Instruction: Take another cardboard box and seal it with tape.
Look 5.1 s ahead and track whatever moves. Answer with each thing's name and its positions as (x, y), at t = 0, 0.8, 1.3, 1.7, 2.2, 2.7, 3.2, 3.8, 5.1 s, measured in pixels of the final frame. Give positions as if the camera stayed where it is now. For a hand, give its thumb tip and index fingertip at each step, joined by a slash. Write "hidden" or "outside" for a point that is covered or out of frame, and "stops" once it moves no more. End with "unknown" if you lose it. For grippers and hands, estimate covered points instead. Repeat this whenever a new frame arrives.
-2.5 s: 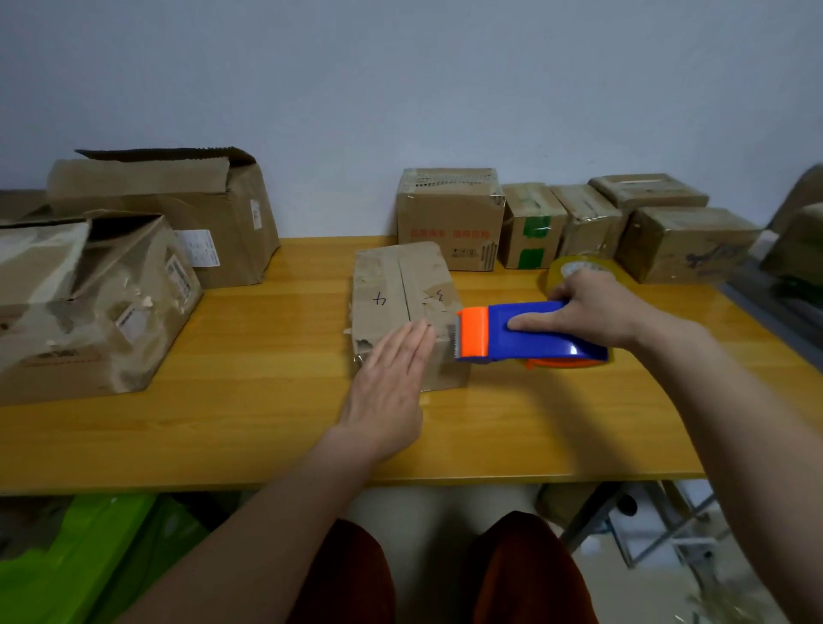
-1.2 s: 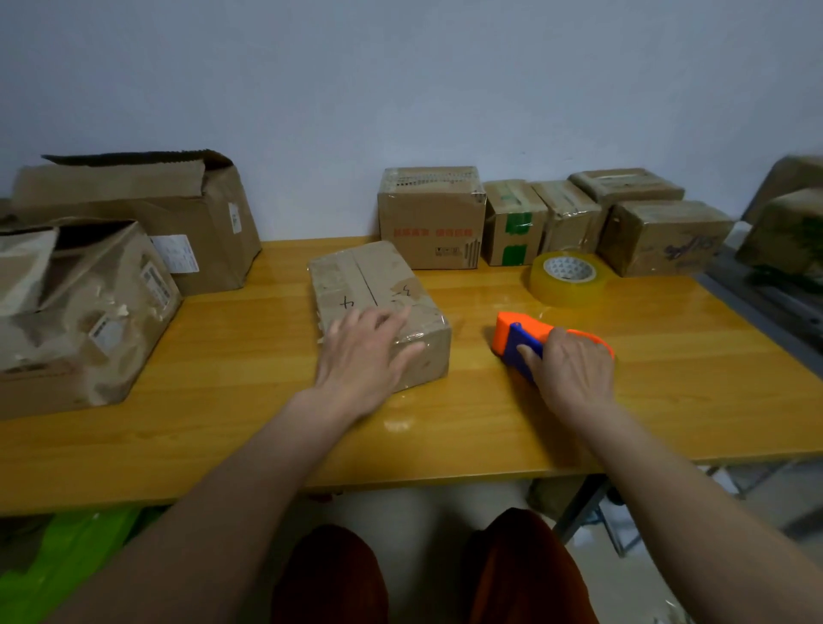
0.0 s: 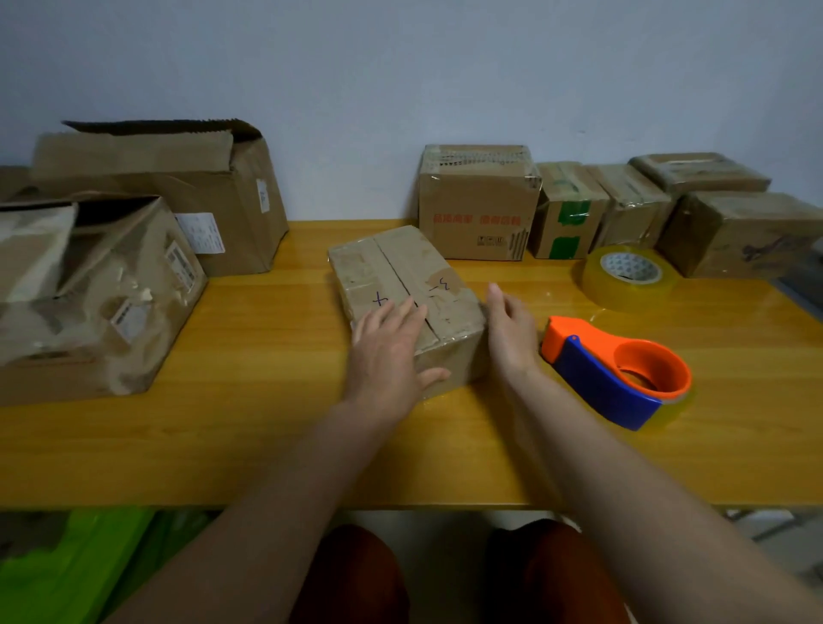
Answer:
small cardboard box marked 4: (409, 306) (375, 347) (369, 345) (387, 349) (387, 345) (384, 345) (384, 362) (368, 352) (368, 225)
left hand: (455, 364)/(421, 289) (434, 402)/(419, 294) (466, 375)/(405, 291) (455, 389)/(436, 299) (452, 376)/(423, 293) (418, 401)/(423, 299) (342, 328)/(301, 288) (299, 376)/(281, 352) (317, 289)/(316, 268)
right hand: (495, 283)/(483, 291) (465, 313)/(463, 297) (466, 345)/(477, 304) (433, 297)/(447, 272) (449, 279)/(448, 279) (492, 314)/(483, 293) (459, 340)/(489, 290) (383, 359)/(405, 317) (395, 264)/(369, 207)

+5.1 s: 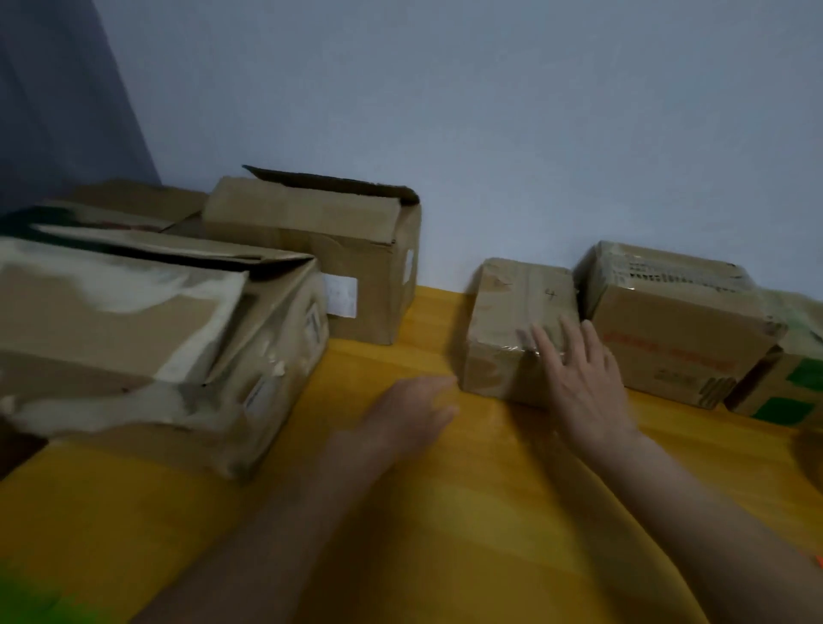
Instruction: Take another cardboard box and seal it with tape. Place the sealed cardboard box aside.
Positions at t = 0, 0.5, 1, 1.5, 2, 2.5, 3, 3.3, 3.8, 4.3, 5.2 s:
small cardboard box marked 4: (521, 329) (520, 299) stops
blue and orange tape dispenser: outside outside outside outside outside outside outside outside (700, 362) (706, 365) (595, 368)
large cardboard box with pale torn patches: (154, 347) (147, 356) (220, 417) (526, 539) (540, 510) (544, 504) (557, 524) (551, 503) (576, 500) stops
left hand: (454, 403)/(452, 370) (77, 528)/(117, 477) outside (326, 482)/(271, 408) (626, 495)/(561, 397) (772, 618)/(671, 454) outside/(731, 498) outside/(711, 457) (570, 369)/(584, 340) (589, 282)/(612, 292) (448, 336)/(451, 339)
right hand: (551, 389)/(538, 318) (168, 340)/(212, 338) (339, 408)/(345, 432) (757, 567)/(796, 615) outside outside/(802, 466) outside outside (768, 295)/(708, 358) (747, 290)/(806, 353) (601, 284)/(634, 362)

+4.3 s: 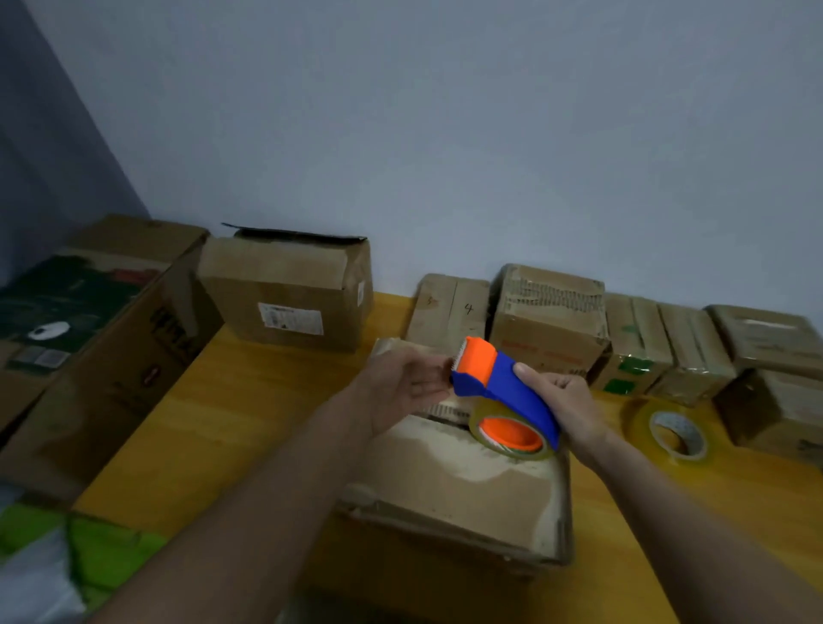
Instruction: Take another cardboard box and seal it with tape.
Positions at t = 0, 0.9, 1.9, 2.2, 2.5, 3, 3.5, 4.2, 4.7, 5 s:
blue and orange tape dispenser: (505, 399) (443, 395) (405, 385) (405, 387) (408, 385) (466, 404) (469, 408) (548, 440) (538, 439) (466, 416)
large cardboard box with pale torn patches: (460, 463) (460, 463) (465, 457) (458, 453) (458, 452) (468, 465) (474, 463) (472, 458) (463, 457) (406, 436)
left hand: (437, 363)/(452, 365) (373, 380)/(375, 383) (350, 396)/(353, 395) (344, 399)/(350, 370) (356, 409)/(356, 380) (357, 410)/(362, 388) (411, 435)/(389, 376) (416, 432)/(388, 375) (442, 457)/(439, 398) (375, 428)/(366, 372)
right hand: (513, 368)/(523, 407) (433, 373)/(463, 402) (386, 361)/(430, 379) (387, 360)/(429, 376) (389, 360)/(427, 374) (444, 376)/(488, 397) (444, 380)/(487, 395) (535, 406)/(568, 432) (499, 416)/(549, 419) (437, 398)/(486, 398)

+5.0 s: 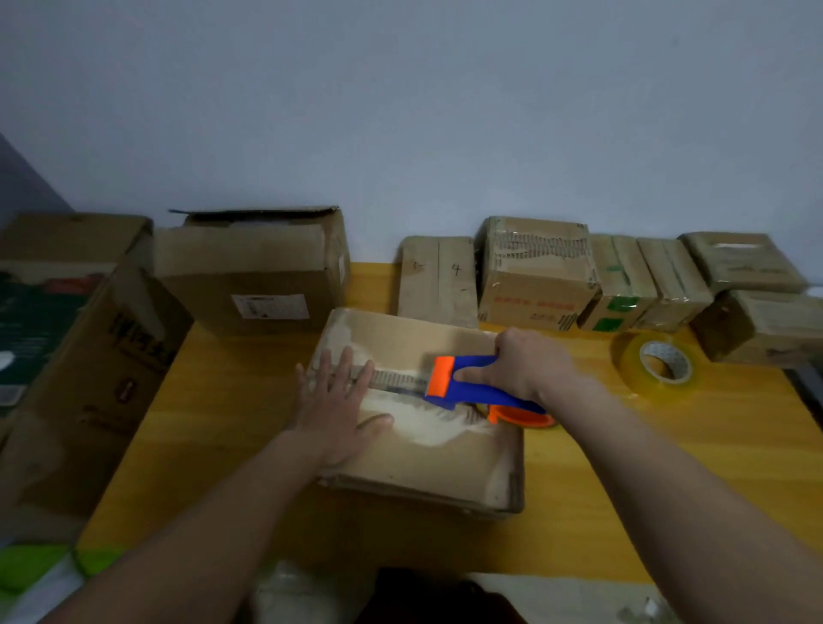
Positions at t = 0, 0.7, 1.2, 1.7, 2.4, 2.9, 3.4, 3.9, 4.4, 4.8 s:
blue and orange tape dispenser: (489, 389) (555, 398) (568, 408) (500, 416) (558, 438) (559, 462) (547, 447) (548, 457) stops
large cardboard box with pale torn patches: (418, 409) (402, 409) (404, 405) (353, 403) (355, 407) (351, 401) (348, 397) (338, 394) (341, 398) (343, 401)
left hand: (390, 410)/(369, 354) (428, 427)/(405, 368) (548, 488)/(483, 385) (448, 465)/(423, 382) (451, 470)/(443, 390) (474, 467)/(450, 387) (444, 474)/(449, 401) (412, 442)/(417, 387) (413, 435)/(420, 386) (311, 404)/(299, 353)
right hand: (452, 373)/(500, 365) (510, 388)/(561, 387) (535, 395)/(571, 400) (483, 416)/(510, 421) (541, 429)/(562, 436) (547, 444)/(556, 442) (531, 462)/(555, 459) (429, 397)/(449, 382) (443, 395)/(469, 395) (371, 425)/(407, 380)

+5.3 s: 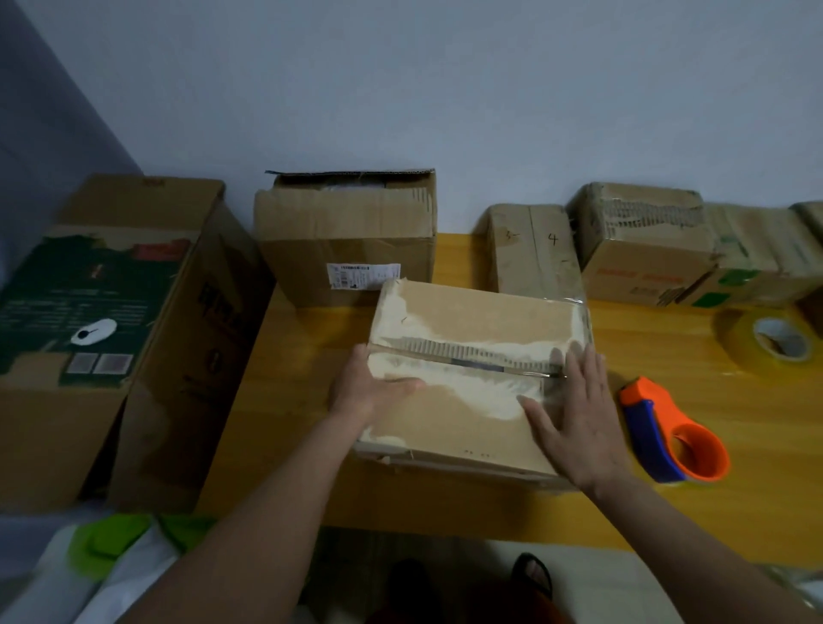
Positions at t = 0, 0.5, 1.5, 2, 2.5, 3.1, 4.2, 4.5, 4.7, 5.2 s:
blue and orange tape dispenser: (671, 434) (671, 434) (671, 434) (671, 427) (652, 418) (622, 414) (560, 461) (512, 426) (502, 419) (497, 419)
large cardboard box with pale torn patches: (476, 380) (464, 392) (462, 358) (461, 345) (458, 348) (470, 351) stops
left hand: (421, 382)/(378, 350) (415, 368)/(374, 306) (401, 456)/(470, 382) (511, 439)/(528, 357) (599, 449)/(594, 370) (565, 351)/(609, 359) (404, 402)/(401, 400) (365, 418)/(372, 418) stops
right hand: (525, 397)/(569, 345) (568, 386)/(609, 358) (535, 402)/(558, 419) (635, 429)/(656, 425) (661, 441)/(662, 440) (678, 459)/(647, 445) (559, 479)/(555, 473) (476, 426)/(518, 418) (458, 420)/(509, 405) (451, 417)/(501, 395)

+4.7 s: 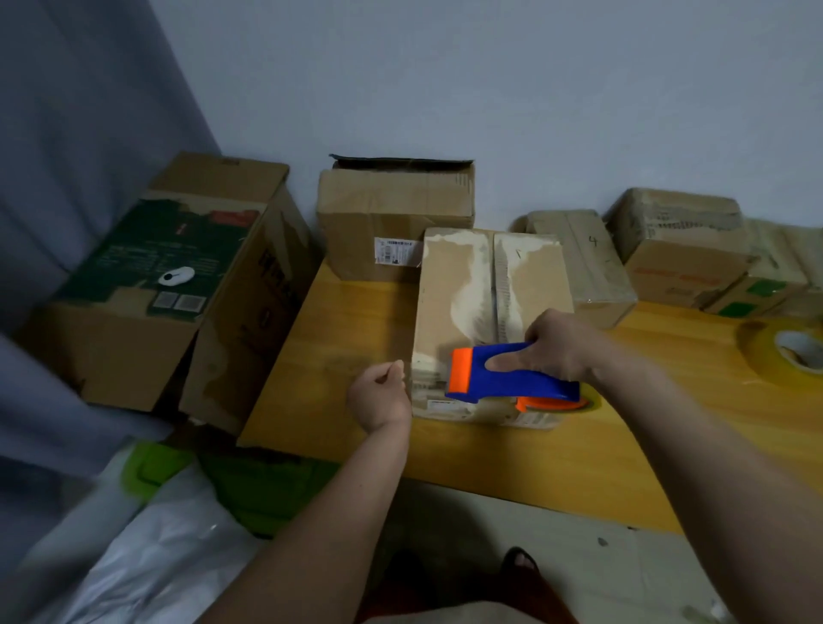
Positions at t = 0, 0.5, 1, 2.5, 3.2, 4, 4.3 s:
blue and orange tape dispenser: (518, 376) (512, 377) (514, 376) (706, 395) (723, 396) (682, 420) (682, 425)
large cardboard box with pale torn patches: (492, 319) (492, 320) (492, 318) (498, 319) (500, 324) (511, 323) (512, 320)
left hand: (396, 365)/(402, 365) (397, 368)/(399, 374) (425, 402)/(428, 338) (515, 418)/(532, 363) (566, 442)/(594, 371) (579, 429)/(585, 360) (551, 412)/(546, 359)
right hand: (480, 361)/(525, 359) (474, 363)/(519, 354) (472, 360)/(519, 349) (674, 374)/(692, 374) (690, 384)/(718, 387) (664, 429)/(683, 433) (668, 399)/(673, 402)

